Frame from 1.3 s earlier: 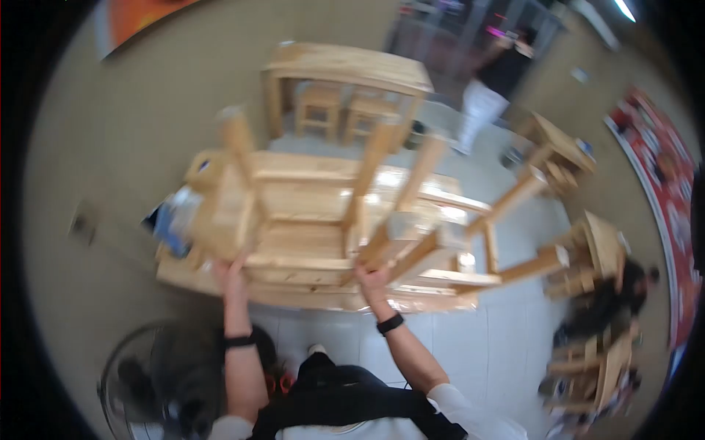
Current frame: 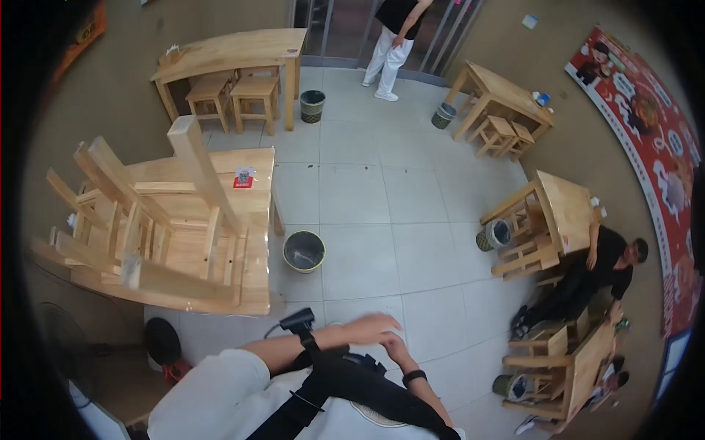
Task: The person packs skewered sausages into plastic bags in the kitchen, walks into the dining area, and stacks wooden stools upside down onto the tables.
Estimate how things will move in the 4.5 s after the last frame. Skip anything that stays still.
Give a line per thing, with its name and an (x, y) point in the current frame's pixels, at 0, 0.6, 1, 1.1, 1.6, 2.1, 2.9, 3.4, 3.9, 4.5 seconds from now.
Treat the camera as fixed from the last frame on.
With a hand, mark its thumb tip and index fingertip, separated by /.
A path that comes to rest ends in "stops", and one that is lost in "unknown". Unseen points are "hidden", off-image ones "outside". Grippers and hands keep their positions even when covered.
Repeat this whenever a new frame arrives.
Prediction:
wooden stool: hidden hidden hidden hidden (176, 150) (178, 118) (186, 60) (196, 45) (197, 107) (178, 162)
left hand: (390, 341)/(398, 329) (347, 210)/(344, 208) (293, 140)/(285, 135) (265, 135)/(256, 132) (210, 151)/(196, 159) (207, 157)/(200, 169) (175, 120)/(172, 135) (191, 36)/(171, 49) (236, 73)/(227, 83) (222, 112)/(219, 117)
right hand: (381, 344)/(380, 339) (443, 262)/(444, 265) (385, 112)/(384, 114) (358, 113)/(357, 116) (234, 156)/(234, 157) (196, 206)/(198, 211) (216, 61)/(211, 65) (222, 65)/(214, 67) (224, 116)/(217, 121) (204, 149)/(198, 155)

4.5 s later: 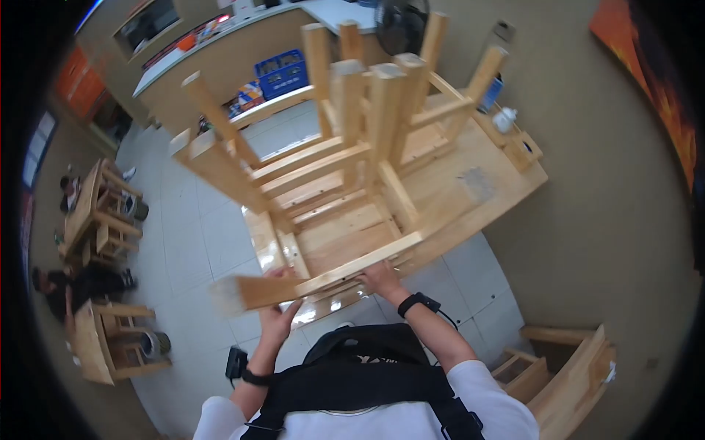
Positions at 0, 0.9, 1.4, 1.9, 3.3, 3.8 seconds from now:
wooden stool: hidden hidden (498, 260) (528, 281) (474, 153) hidden
left hand: (299, 302)/(285, 283) (453, 225)/(449, 211) (454, 226)/(453, 210) (540, 218)/(525, 223) (503, 214)/(484, 181) (488, 386)/(480, 387)
right hand: (360, 279)/(361, 268) (468, 232)/(466, 233) (508, 249)/(508, 246) (554, 302)/(551, 291) (467, 226)/(467, 219) (460, 322)/(458, 323)

